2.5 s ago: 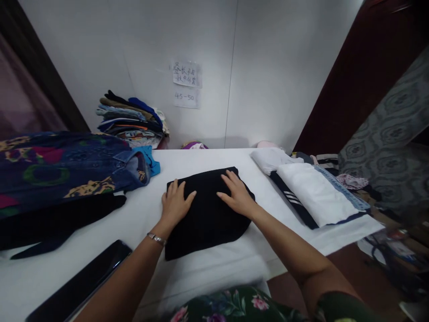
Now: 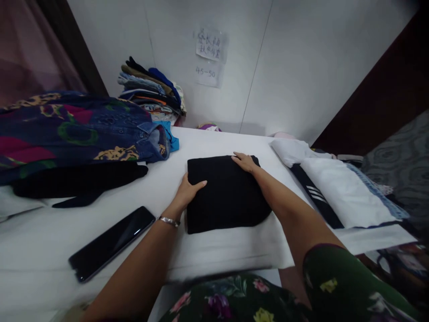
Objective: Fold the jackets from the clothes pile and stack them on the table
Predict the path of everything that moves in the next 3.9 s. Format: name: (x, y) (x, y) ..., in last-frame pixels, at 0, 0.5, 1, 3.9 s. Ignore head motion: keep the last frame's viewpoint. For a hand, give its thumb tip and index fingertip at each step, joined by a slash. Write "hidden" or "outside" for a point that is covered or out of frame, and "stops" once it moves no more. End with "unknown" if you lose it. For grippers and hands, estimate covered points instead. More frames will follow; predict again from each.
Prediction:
left hand: (206, 181)/(196, 172) (207, 179)/(194, 170) (206, 222)/(210, 195) (201, 184)/(202, 183)
right hand: (233, 158)/(233, 154) (263, 210)/(259, 188) (276, 202)/(263, 189) (271, 201)/(253, 202)

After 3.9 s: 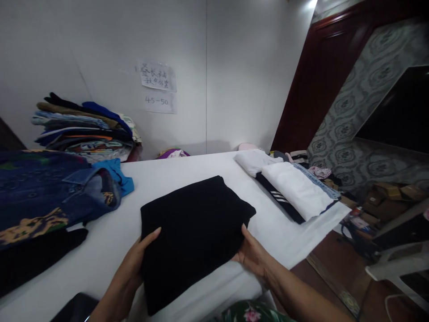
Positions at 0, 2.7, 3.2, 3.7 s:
black folded garment: (193, 234) (258, 156) (256, 155) (262, 157)
right hand: (242, 224)/(227, 230) (268, 157)/(283, 157) (269, 155)/(274, 150) (251, 176)/(248, 172)

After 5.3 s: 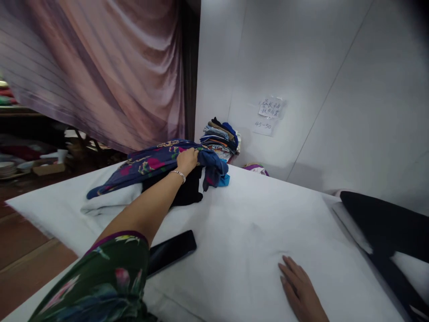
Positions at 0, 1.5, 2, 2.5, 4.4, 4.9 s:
blue patterned denim jacket: (158, 164) (257, 236) (266, 243) (260, 243) hidden hidden
left hand: (198, 151)/(195, 155) (286, 198)/(278, 200) (264, 233)/(262, 228) (280, 227)/(267, 224) unknown

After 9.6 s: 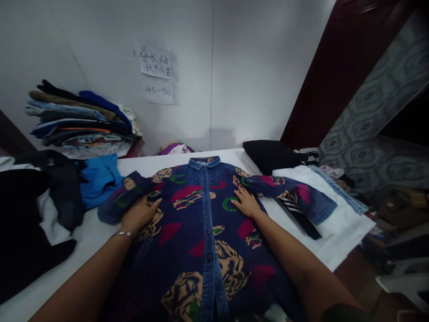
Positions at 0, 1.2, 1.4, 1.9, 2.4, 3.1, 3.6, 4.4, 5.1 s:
blue patterned denim jacket: (206, 225) (206, 225) (208, 225) (212, 237) (212, 235) (214, 243) (208, 228) (213, 239) (210, 237)
left hand: (162, 199)/(154, 196) outside/(179, 295) (170, 321)/(183, 296) unknown
right hand: (231, 200)/(234, 190) (259, 318)/(245, 280) (258, 303)/(247, 286) (278, 304)/(293, 314) outside outside (287, 187)/(281, 189) (236, 218)/(227, 204) (282, 253)/(279, 229)

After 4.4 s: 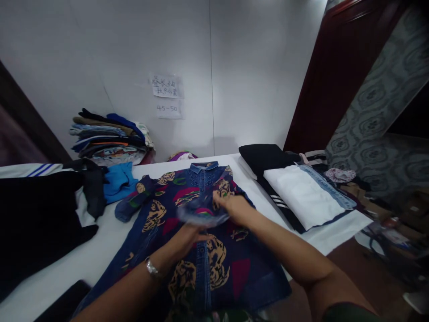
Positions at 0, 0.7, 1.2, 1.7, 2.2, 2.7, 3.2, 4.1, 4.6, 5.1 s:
blue patterned denim jacket: (201, 228) (202, 229) (202, 229) (201, 231) (198, 233) (180, 236) (180, 240) (185, 238) (181, 238) (179, 238)
left hand: (208, 213)/(214, 209) (186, 210)/(190, 219) (187, 217)/(190, 201) (187, 215)/(192, 204) (176, 164)/(176, 163) (149, 152)/(152, 155) (173, 196)/(171, 196) (180, 203)/(178, 208) (150, 189)/(156, 186) (170, 221)/(170, 218)
right hand: (221, 210)/(214, 198) (266, 245)/(267, 225) (265, 245)/(270, 225) (263, 243)/(265, 218) (257, 237)/(250, 219) (186, 272)/(192, 240) (202, 269)/(192, 258) (204, 254)/(202, 230) (201, 264)/(200, 239) (201, 263)/(200, 239)

